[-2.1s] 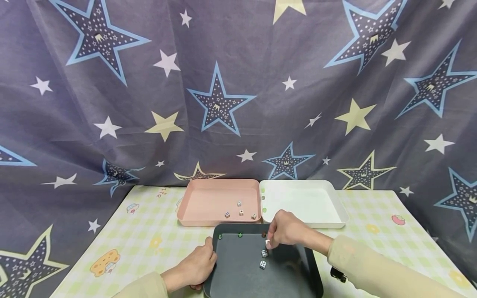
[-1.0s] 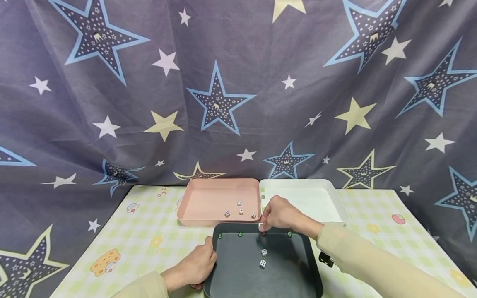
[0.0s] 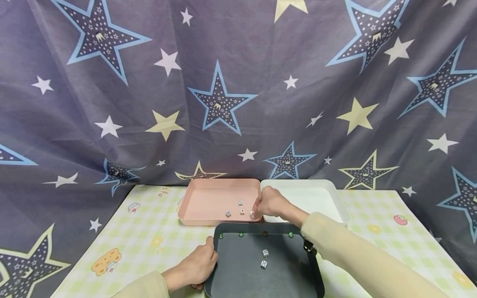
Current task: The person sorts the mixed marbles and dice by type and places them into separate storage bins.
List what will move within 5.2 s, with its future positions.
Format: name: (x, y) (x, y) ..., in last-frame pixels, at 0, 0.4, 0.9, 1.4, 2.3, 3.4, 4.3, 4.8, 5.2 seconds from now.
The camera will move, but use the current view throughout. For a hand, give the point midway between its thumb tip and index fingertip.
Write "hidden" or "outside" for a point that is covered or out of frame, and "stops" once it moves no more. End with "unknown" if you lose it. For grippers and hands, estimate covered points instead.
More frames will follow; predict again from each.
right hand: (248, 215) (247, 213) (247, 208) (247, 206) (245, 209) (245, 203) (250, 204) (254, 212) (259, 217)

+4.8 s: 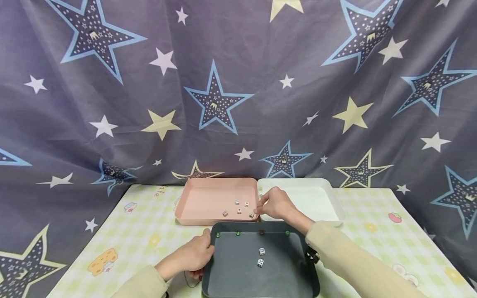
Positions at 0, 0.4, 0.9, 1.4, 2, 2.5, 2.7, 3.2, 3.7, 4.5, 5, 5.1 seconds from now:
right hand: (251, 211) (255, 216) (257, 221) (262, 226) (263, 231) (263, 233) (262, 234) (259, 235) stops

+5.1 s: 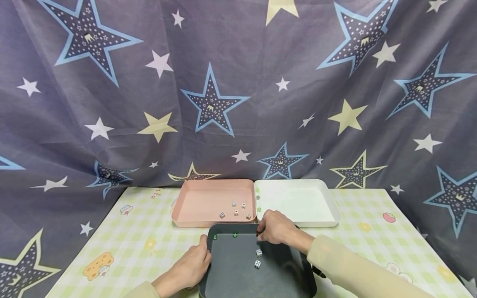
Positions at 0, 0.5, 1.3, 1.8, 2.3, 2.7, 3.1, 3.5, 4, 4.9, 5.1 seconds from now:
right hand: (252, 236) (253, 239) (253, 241) (254, 239) (257, 233) (258, 229) (262, 222) (264, 217) (270, 212) (276, 212) (275, 210)

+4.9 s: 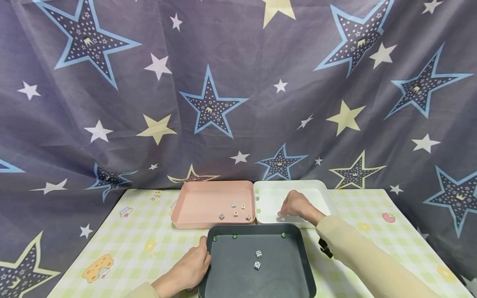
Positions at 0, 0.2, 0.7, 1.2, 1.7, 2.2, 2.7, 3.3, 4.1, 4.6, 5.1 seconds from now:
right hand: (275, 213) (274, 211) (272, 210) (270, 206) (272, 209) (273, 213) (275, 218) (276, 225) (277, 231) (277, 235) (277, 236)

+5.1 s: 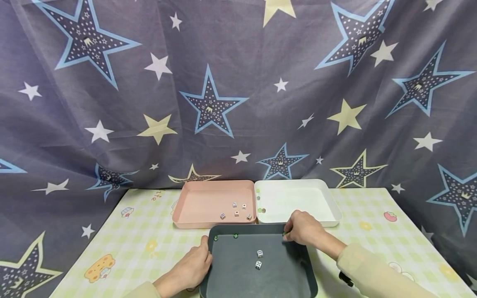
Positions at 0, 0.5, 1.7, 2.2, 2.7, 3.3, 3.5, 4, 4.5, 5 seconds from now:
green marble: (285, 234) hidden (258, 235) (245, 236) (237, 235) (237, 236) (237, 236) hidden hidden hidden
right hand: (277, 235) (278, 237) (260, 237) (245, 236) (235, 237) (230, 236) (231, 236) (232, 241) (234, 237) (238, 228)

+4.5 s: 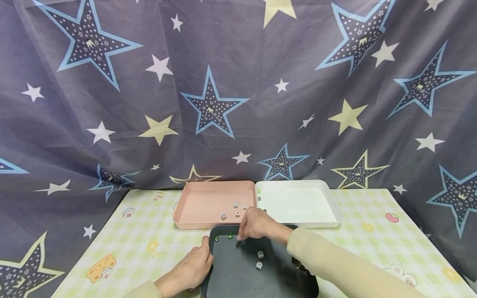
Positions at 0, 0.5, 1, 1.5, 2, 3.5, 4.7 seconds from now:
right hand: (235, 238) (239, 229) (245, 219) (256, 211) (265, 209) (268, 204) (263, 209)

